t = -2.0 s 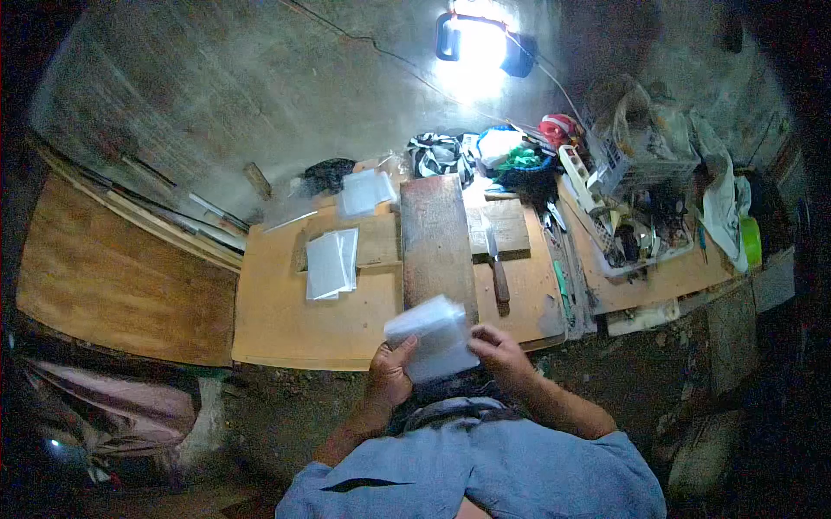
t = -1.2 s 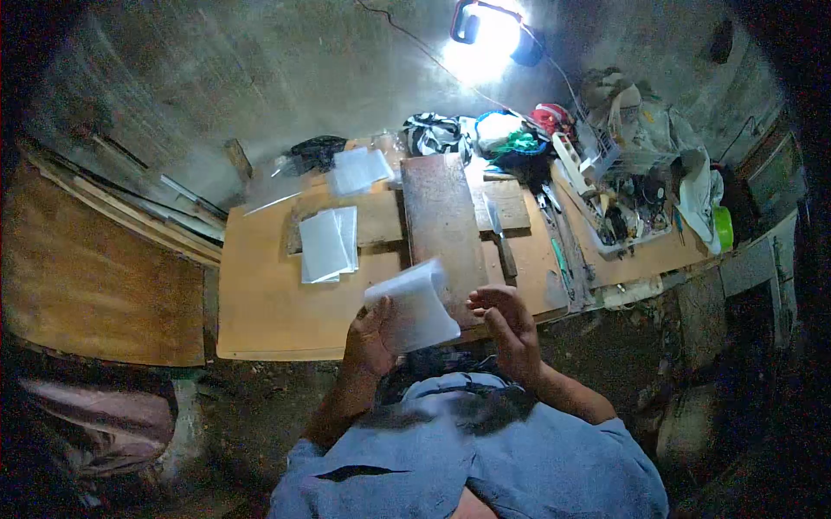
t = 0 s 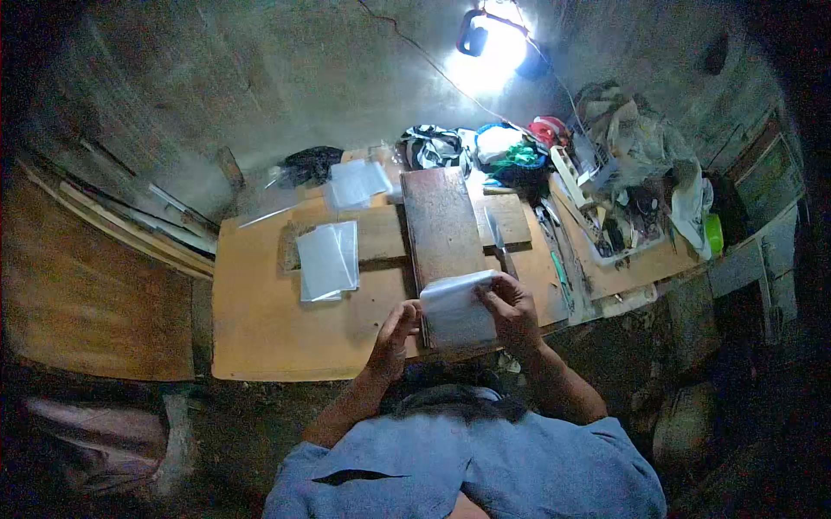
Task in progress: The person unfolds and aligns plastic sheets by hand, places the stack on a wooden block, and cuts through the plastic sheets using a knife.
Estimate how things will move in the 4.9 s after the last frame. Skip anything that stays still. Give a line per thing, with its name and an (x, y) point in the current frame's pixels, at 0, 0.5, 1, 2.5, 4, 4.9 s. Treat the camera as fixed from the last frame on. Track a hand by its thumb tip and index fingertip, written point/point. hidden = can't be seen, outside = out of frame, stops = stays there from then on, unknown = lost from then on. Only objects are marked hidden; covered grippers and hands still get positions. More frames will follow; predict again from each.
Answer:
stack of translucent plastic sheets: (458, 309) (454, 319) (431, 302) (364, 332) (343, 343) (346, 348)
left hand: (408, 305)/(424, 306) (446, 308)/(453, 309) (411, 280)/(421, 276) (291, 306)/(304, 290) (272, 319)/(282, 310) (276, 328)/(281, 314)
right hand: (480, 290)/(477, 285) (473, 301)/(471, 298) (457, 321)/(462, 299) (457, 376)/(451, 339) (458, 393)/(447, 357) (457, 365)/(460, 342)

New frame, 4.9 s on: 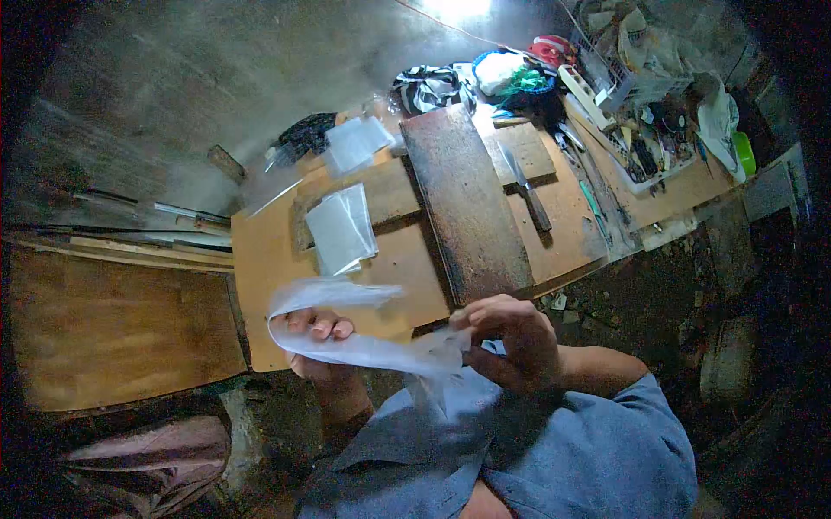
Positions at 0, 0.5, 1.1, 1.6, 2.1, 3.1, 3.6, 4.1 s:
stack of translucent plastic sheets: (344, 348) (341, 345) (344, 350) (342, 346) (344, 343) (358, 310) (370, 305) (395, 289)
left hand: (277, 333)/(274, 321) (274, 323)/(276, 319) (279, 329)/(283, 321) (278, 328)/(284, 321) (274, 328)/(287, 316) (285, 331)/(314, 297) (298, 314)/(318, 280) (314, 290)/(333, 278)
right hand: (472, 353)/(473, 325) (459, 367)/(459, 335) (451, 370)/(444, 343) (451, 361)/(444, 343) (452, 364)/(452, 349) (482, 291)/(488, 256) (458, 303)/(459, 282) (460, 291)/(453, 283)

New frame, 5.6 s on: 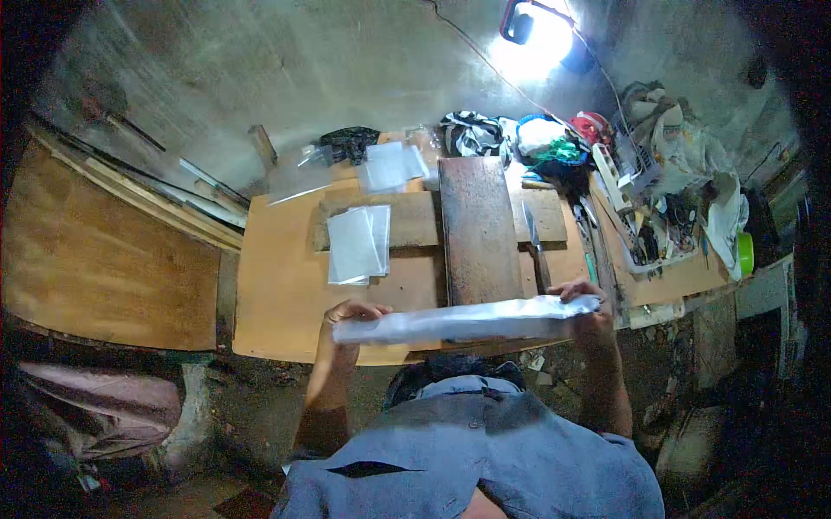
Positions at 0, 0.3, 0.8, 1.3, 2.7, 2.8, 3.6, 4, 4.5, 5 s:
stack of translucent plastic sheets: (461, 320) (455, 307) (473, 299) (477, 262) (402, 270) (395, 275) (394, 320) (392, 331) (361, 342) (387, 321)
left hand: (368, 314)/(375, 314) (393, 300)/(400, 293) (442, 279)/(444, 271) (471, 269)/(474, 265) (332, 245)/(351, 227) (318, 250)/(340, 230) (269, 296)/(277, 291) (265, 307)/(264, 292) (262, 309)/(259, 289) (272, 291)/(278, 281)
right hand: (583, 310)/(567, 295) (535, 288)/(549, 261) (490, 272)/(489, 261) (503, 256)/(497, 251) (498, 309)/(505, 294) (503, 312)/(511, 296) (516, 388)/(510, 329) (511, 403)/(501, 342) (510, 392)/(503, 345) (499, 383)/(490, 344)

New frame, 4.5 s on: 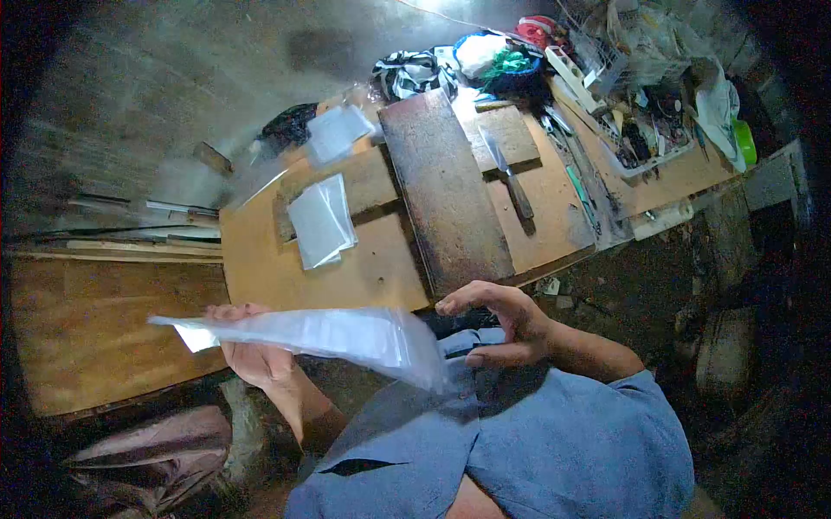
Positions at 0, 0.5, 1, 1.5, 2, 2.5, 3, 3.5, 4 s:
stack of translucent plastic sheets: (318, 332) (314, 314) (314, 305) (316, 313) (318, 312) (318, 305) (323, 303) (321, 300) (311, 299)
left hand: (217, 330)/(208, 313) (212, 314)/(213, 304) (210, 310)/(213, 300) (208, 316)/(211, 302) (206, 315)/(212, 300) (208, 301)/(214, 289) (212, 296)/(216, 285) (207, 301)/(211, 287) (225, 304)/(231, 279)
right hand: (472, 363)/(451, 310) (460, 352)/(439, 310) (454, 318)/(446, 301) (457, 312)/(455, 293) (460, 312)/(440, 301) (466, 309)/(453, 298) (478, 310)/(465, 301) (478, 298)/(477, 290) (433, 306)/(427, 248)

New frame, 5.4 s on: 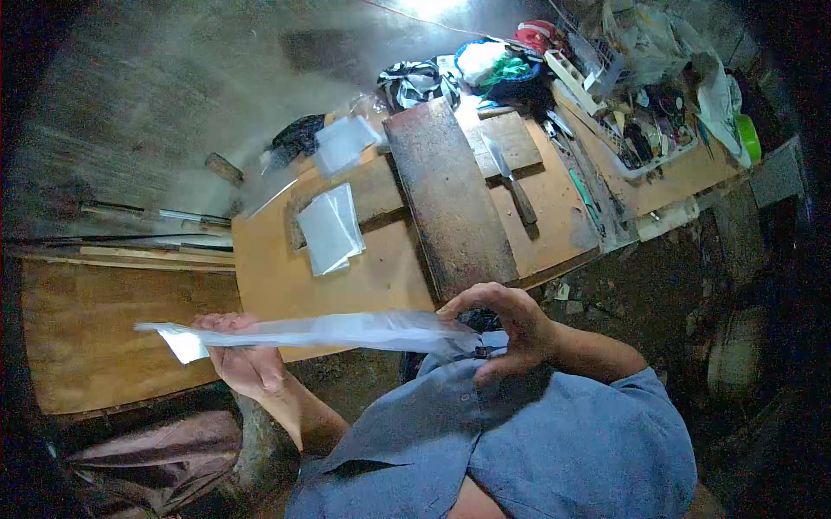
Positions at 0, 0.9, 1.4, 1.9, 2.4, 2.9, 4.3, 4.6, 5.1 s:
stack of translucent plastic sheets: (312, 331) (311, 338) (306, 331) (305, 324) (307, 325) (315, 330) (328, 307) (331, 310) (334, 330)
left hand: (204, 335)/(200, 323) (206, 335)/(207, 322) (205, 334)/(201, 318) (206, 333)/(209, 315) (202, 333)/(205, 315) (204, 332)/(208, 314) (214, 313)/(219, 300) (218, 317)/(217, 306) (219, 318)/(214, 311)
right hand: (475, 376)/(462, 307) (469, 353)/(460, 322) (441, 358)/(433, 325) (445, 339)/(434, 318) (459, 329)/(448, 315) (456, 321)/(454, 302) (476, 311)/(478, 291) (480, 312)/(488, 279) (489, 320)/(487, 307)

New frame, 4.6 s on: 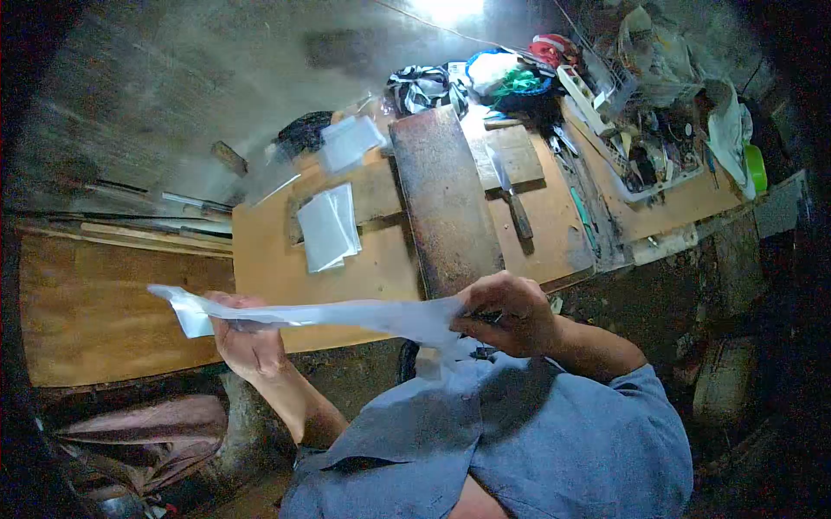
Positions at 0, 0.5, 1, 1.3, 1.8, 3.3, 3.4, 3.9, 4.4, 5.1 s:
stack of translucent plastic sheets: (318, 314) (319, 333) (308, 331) (306, 328) (302, 330) (307, 322) (307, 322) (321, 320) (318, 285) (292, 232)
thin translucent plastic sheet: hidden hidden hidden hidden hidden hidden hidden hidden (461, 314) (436, 309)
left hand: (211, 309)/(211, 299) (213, 311)/(208, 304) (207, 317)/(205, 305) (209, 320)/(205, 304) (205, 319)/(201, 304) (210, 312)/(210, 296) (206, 307)/(209, 294) (224, 297)/(231, 278) (243, 273)/(258, 258) (262, 238)/(274, 224)
right hand: (460, 328)/(470, 298) (467, 338)/(466, 326) (451, 344)/(453, 330) (449, 353)/(450, 337) (444, 373)/(434, 343) (446, 320)/(434, 308) (452, 317)/(438, 306) (468, 319)/(455, 310) (517, 287)/(520, 285) (494, 263)/(501, 256)

